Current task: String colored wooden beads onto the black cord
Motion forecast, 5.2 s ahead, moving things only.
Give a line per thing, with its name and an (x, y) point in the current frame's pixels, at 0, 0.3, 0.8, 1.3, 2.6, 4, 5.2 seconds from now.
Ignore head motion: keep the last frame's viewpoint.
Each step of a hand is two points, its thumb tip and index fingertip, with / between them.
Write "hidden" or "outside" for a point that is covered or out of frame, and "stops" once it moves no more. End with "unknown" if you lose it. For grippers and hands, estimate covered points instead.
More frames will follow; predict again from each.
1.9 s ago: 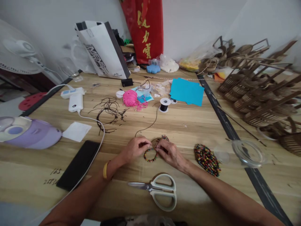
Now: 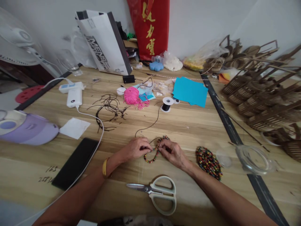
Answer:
left hand: (151, 150)/(153, 152) (150, 151)/(153, 152) (151, 150)/(153, 151) (149, 151)/(150, 151) (146, 152)/(149, 154) (147, 154)/(149, 156) (146, 160)/(147, 162)

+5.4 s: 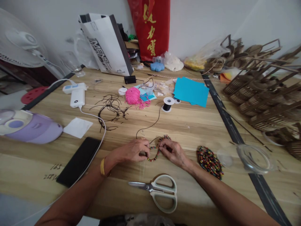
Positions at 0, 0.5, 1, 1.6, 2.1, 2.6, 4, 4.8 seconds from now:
left hand: (146, 157)/(148, 160) (148, 161)/(150, 161) (148, 157)/(150, 159) (148, 157)/(150, 159) (151, 160)/(152, 160) (154, 161)/(153, 159) (155, 158)/(155, 158) (155, 158)/(157, 156)

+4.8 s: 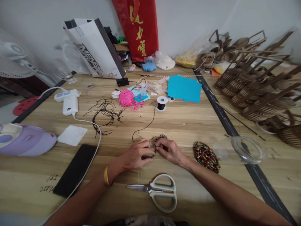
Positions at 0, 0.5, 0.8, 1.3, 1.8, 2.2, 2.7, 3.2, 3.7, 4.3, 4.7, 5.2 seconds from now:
strand of colored wooden beads: (150, 156) (150, 156) (150, 156) (149, 156) (150, 158) (150, 156) (148, 159) (147, 157) (155, 151) (158, 157) (159, 158) (161, 158)
left hand: (152, 159)/(154, 156) (152, 158)/(154, 157) (153, 158)/(155, 156) (152, 157)/(155, 156) (150, 148)/(153, 149) (151, 151)/(154, 147) (152, 151)/(152, 152) (145, 141)/(144, 145) (144, 143)/(141, 146) (144, 151)/(141, 154) (149, 143)/(151, 145) (162, 150)/(163, 152)
right hand: (157, 148)/(157, 150) (157, 148)/(157, 151) (157, 148)/(157, 151) (157, 148)/(157, 151) (156, 148)/(156, 150) (155, 150)/(156, 151) (152, 150)/(155, 149) (156, 147)/(154, 149) (163, 146)/(163, 144) (166, 152)/(168, 150) (166, 150)/(168, 150) (164, 153)/(166, 154)

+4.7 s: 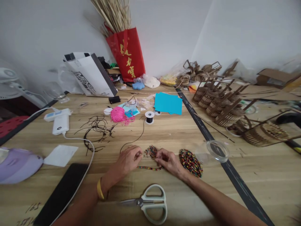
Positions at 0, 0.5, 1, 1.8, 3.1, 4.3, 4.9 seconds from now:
left hand: (140, 155)/(141, 157) (152, 161)/(153, 162) (149, 159)/(150, 162) (146, 153)/(146, 155) (145, 156)/(146, 156) (146, 155)/(147, 157) (149, 159)/(150, 159)
right hand: (154, 160)/(157, 160) (153, 163)/(156, 164) (154, 161)/(153, 163) (155, 158)/(155, 161) (158, 151)/(158, 154) (157, 153)/(156, 154) (155, 160)/(156, 163)

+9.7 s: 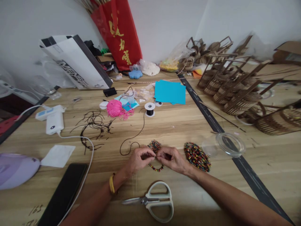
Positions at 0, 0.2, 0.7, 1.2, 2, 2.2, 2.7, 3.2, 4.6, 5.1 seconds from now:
left hand: (154, 158)/(155, 158) (154, 158)/(156, 158) (153, 158)/(155, 158) (154, 158)/(155, 158) (155, 160)/(155, 159) (155, 160)/(155, 160) (155, 158)/(155, 159) (151, 151)/(152, 152) (152, 155)/(154, 155) (153, 156)/(155, 155)

